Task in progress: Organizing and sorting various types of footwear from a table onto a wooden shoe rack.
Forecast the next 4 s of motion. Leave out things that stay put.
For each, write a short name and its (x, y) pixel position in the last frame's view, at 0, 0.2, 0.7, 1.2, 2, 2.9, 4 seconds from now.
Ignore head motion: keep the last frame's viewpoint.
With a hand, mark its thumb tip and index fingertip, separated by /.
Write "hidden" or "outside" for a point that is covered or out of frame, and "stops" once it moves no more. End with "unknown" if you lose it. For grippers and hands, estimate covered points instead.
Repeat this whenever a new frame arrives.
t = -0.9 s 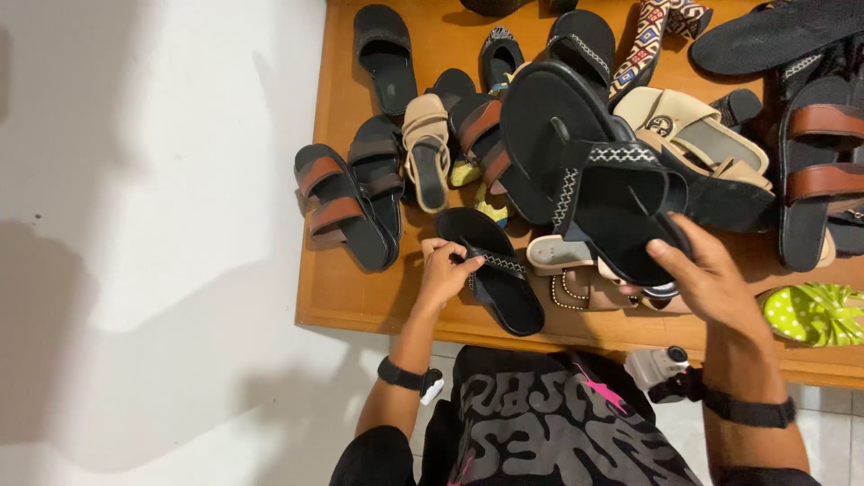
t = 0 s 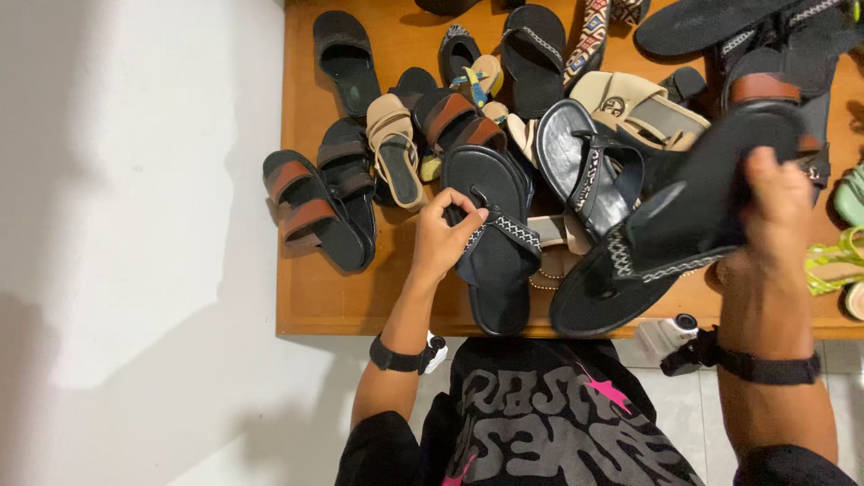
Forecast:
black flip-flop with white-stitched strap: (675, 223) (606, 234) (554, 262) (564, 288) outside outside hidden
black flip-flop with white-stitched strap: (491, 240) (512, 244) (512, 269) (523, 285) outside outside hidden
left hand: (484, 213)/(472, 215) (511, 219)/(500, 211) (523, 217)/(520, 230) (537, 243)/(540, 222) outside outside unknown
right hand: (759, 159)/(744, 153) (663, 160)/(648, 166) (560, 190)/(563, 193) (589, 210)/(591, 208) outside outside unknown

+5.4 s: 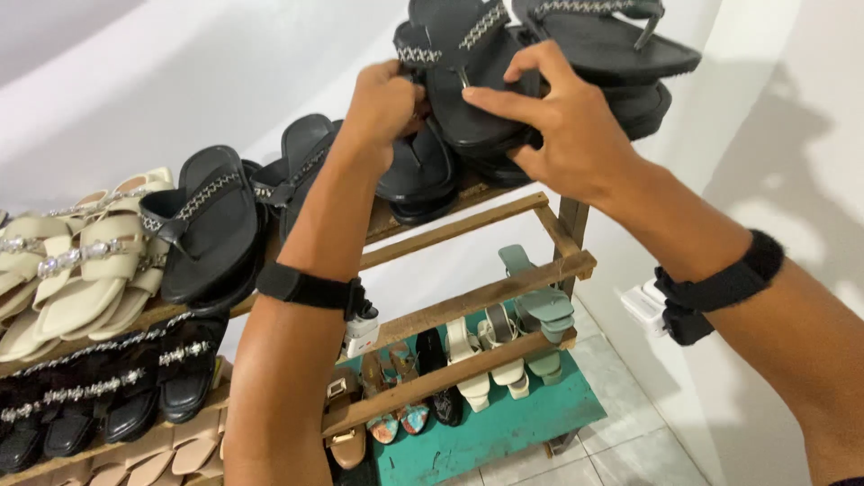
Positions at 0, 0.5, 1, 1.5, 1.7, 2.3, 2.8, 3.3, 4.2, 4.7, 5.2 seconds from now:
black flip-flop with white-stitched strap: (473, 61) (485, 72) (477, 66) (481, 63) (489, 61) (481, 59) (488, 48) (496, 51) (506, 49) (511, 40) (501, 39)
black flip-flop with white-stitched strap: (443, 81) (450, 88) (444, 81) (450, 80) (458, 79) (448, 79) (455, 78) (467, 86) (472, 86) (474, 80) (463, 81)
left hand: (417, 84)/(435, 76) (436, 91)/(430, 83) (434, 88)/(434, 85) (446, 82)/(429, 79) (447, 92)/(432, 88) (433, 103)/(418, 79) (426, 97)/(416, 62) (430, 91)/(433, 51) (427, 87)/(435, 51) (418, 66)/(429, 43) (415, 83)/(428, 67)
right hand: (527, 136)/(475, 94) (539, 139)/(494, 97) (533, 136)/(485, 95) (537, 125)/(500, 82) (546, 130)/(512, 81) (526, 128)/(505, 77) (486, 121)/(508, 70) (492, 133)/(508, 77) (492, 134)/(512, 79) (501, 130)/(516, 62) (525, 130)/(544, 59)

